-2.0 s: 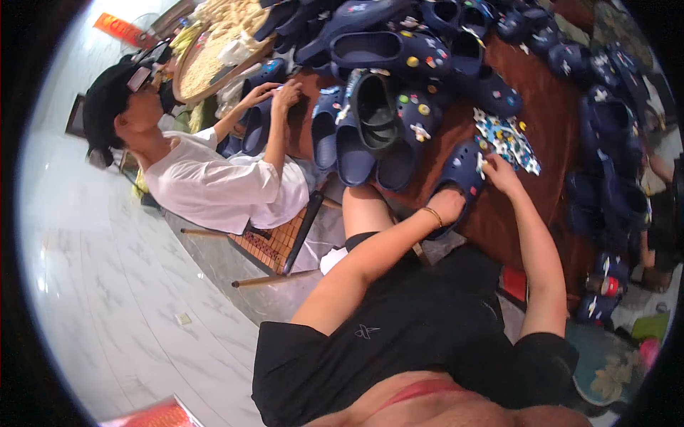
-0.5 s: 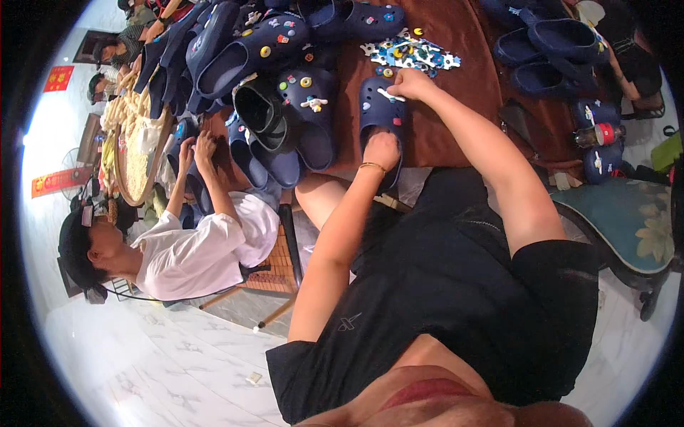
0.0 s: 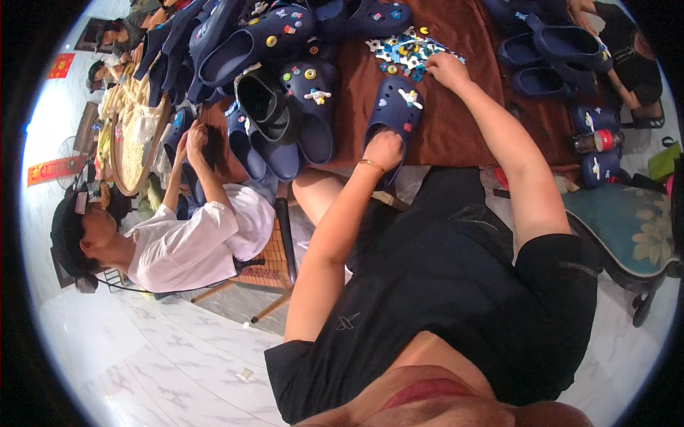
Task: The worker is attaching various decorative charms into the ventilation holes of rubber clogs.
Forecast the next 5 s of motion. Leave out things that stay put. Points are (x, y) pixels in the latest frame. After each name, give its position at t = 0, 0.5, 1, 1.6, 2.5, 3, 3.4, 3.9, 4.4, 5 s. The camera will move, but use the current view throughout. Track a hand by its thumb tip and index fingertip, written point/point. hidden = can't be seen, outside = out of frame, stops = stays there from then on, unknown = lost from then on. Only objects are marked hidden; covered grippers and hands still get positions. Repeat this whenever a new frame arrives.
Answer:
navy clog with white figure charm: (392, 122) (392, 125) (389, 130) (406, 120) (530, 68) (552, 34) stops
left hand: (399, 149)/(395, 146) (400, 148)/(398, 146) (401, 149)/(398, 147) (408, 141)/(407, 140) (467, 147)/(481, 125) (390, 189)/(390, 170) (381, 191)/(381, 175) (373, 196)/(375, 186) (362, 210)/(362, 199) unknown
right hand: (432, 68)/(430, 65) (415, 69)/(415, 66) (391, 92)/(393, 86) (389, 87)/(388, 83) (490, 103)/(500, 80) (528, 36)/(521, 39) (502, 59)/(495, 58) (431, 64)/(429, 66) (336, 7)/(351, 23) (351, 9)/(355, 17)

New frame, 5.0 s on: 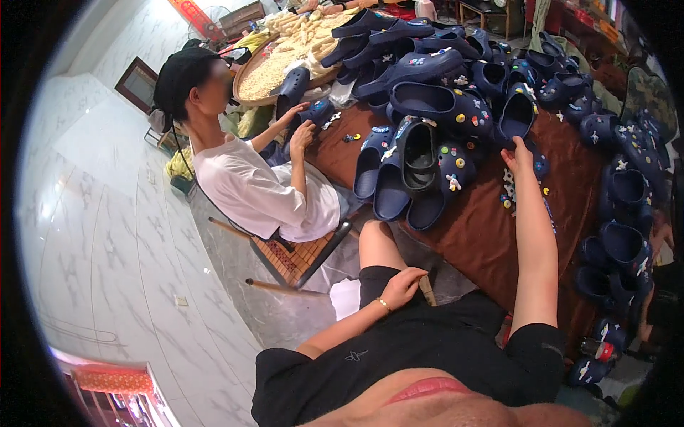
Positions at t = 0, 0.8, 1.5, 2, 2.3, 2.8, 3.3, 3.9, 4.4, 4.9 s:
navy clog with round yellow charms: (516, 115) (487, 232) (490, 229) (491, 228) (492, 229) (484, 232) (478, 243) (479, 239) (475, 242) (478, 236)
right hand: (514, 137)/(511, 144) (506, 274)/(503, 270) (505, 271)/(502, 267) (505, 266)/(503, 263) (507, 268)/(504, 266) (500, 273)/(498, 270) (509, 251)/(510, 247) (504, 220)/(506, 207) (494, 226)/(500, 217) (501, 214)/(498, 204)

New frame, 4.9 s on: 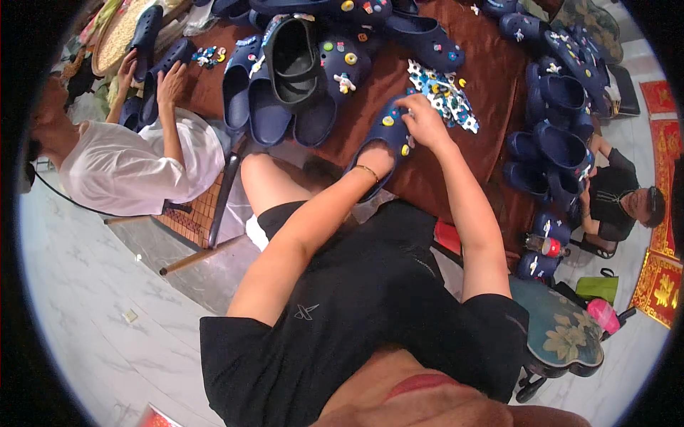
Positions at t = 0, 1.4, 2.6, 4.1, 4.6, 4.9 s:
navy clog with round yellow charms: (385, 143) (381, 143) (387, 143) (372, 135) (382, 136) (384, 144)
left hand: (391, 158)/(388, 158) (391, 161)/(386, 162) (389, 164)/(386, 164) (369, 159)/(365, 162) (382, 158)/(379, 157) (385, 161)/(379, 164)
right hand: (410, 114)/(404, 102) (400, 126)/(399, 117) (413, 151)/(413, 144) (447, 101)/(450, 97) (458, 103)/(459, 102) (426, 119)/(426, 117)

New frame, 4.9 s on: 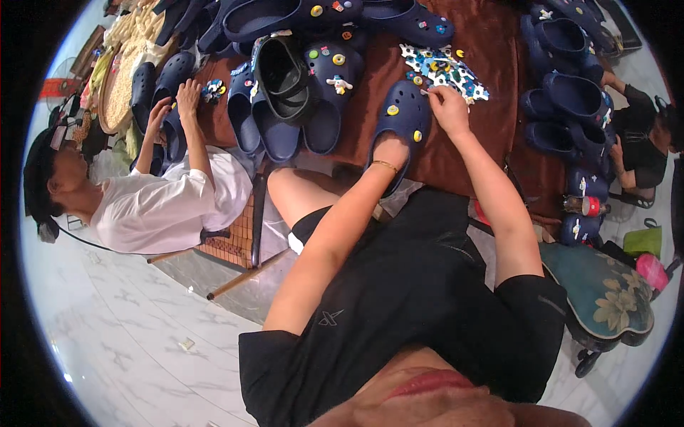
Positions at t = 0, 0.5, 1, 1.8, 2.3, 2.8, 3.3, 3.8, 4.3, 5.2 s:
navy clog with round yellow charms: (400, 130) (397, 132) (394, 133) (394, 127) (394, 118) (415, 94) (498, 29) stops
navy clog with small colorful charms: (410, 22) (410, 22) (410, 22) (410, 22) (410, 22) (410, 22) (410, 22) (410, 22) (410, 11) (397, 131)
left hand: (404, 146)/(399, 151) (405, 147)/(401, 152) (403, 150)/(400, 153) (400, 141)/(397, 144) (398, 138)/(393, 139) (421, 145)/(425, 124) (381, 151)/(385, 130) (395, 134)/(398, 123) (399, 137)/(401, 127) (405, 162)/(407, 157)
right hand: (433, 95)/(433, 93) (417, 101)/(419, 104) (420, 112)/(415, 102) (420, 104)/(412, 91) (406, 168)/(413, 163) (416, 163)/(419, 155) (466, 71)/(465, 70) (419, 42)/(422, 26) (415, 14)/(417, 16) (430, 150)/(418, 143)

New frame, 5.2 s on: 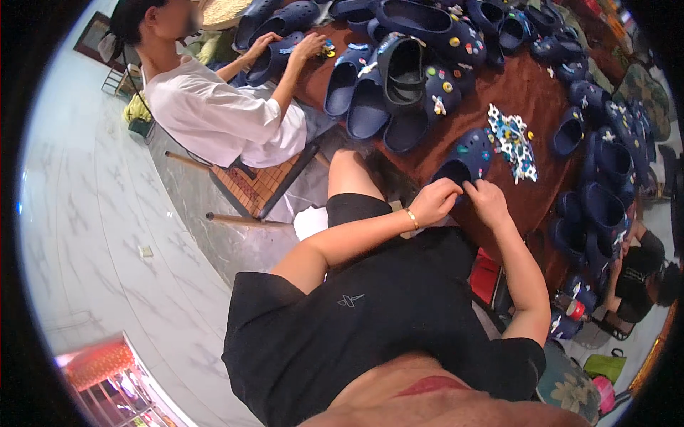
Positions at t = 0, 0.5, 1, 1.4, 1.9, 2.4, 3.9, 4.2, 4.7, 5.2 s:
navy clog with small colorful charms: (464, 164) (457, 166) (455, 167) (449, 170) (453, 169) stops
right hand: (476, 196)/(469, 185) (489, 159)/(495, 146) (476, 160)/(482, 157) (470, 144)/(470, 142) (466, 142)/(475, 136) (471, 141)/(474, 141) (448, 150)/(455, 150) (449, 139)/(458, 148) (481, 165)/(482, 165) (476, 162)/(478, 175)

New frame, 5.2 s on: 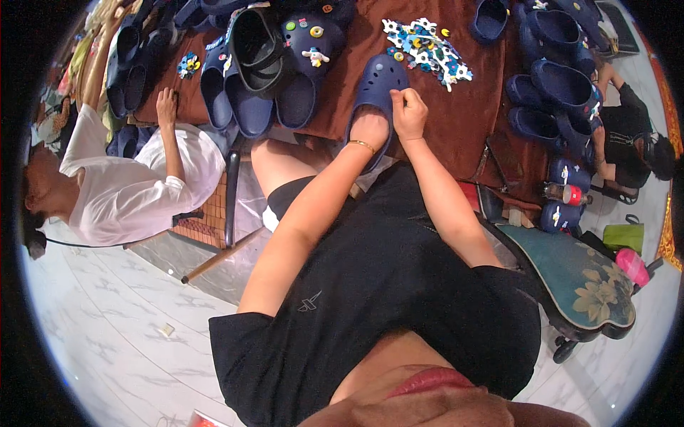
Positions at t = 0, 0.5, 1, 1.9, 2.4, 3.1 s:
navy clog with small colorful charms: (375, 106) (378, 107) (377, 107) (374, 110) (435, 2) outside
black clog: (258, 51) (258, 51) (258, 51) (258, 51) (257, 41) (348, 115)
left hand: (382, 124)/(379, 128) (382, 123)/(379, 128) (380, 125)/(376, 129) (331, 97)/(321, 69) (293, 79)/(268, 52) (363, 191)/(362, 158)
right hand: (394, 91)/(403, 102) (414, 88)/(413, 102) (405, 103)/(403, 117) (384, 141)/(409, 120) (461, 18)/(467, 20) (420, 82)/(409, 79)

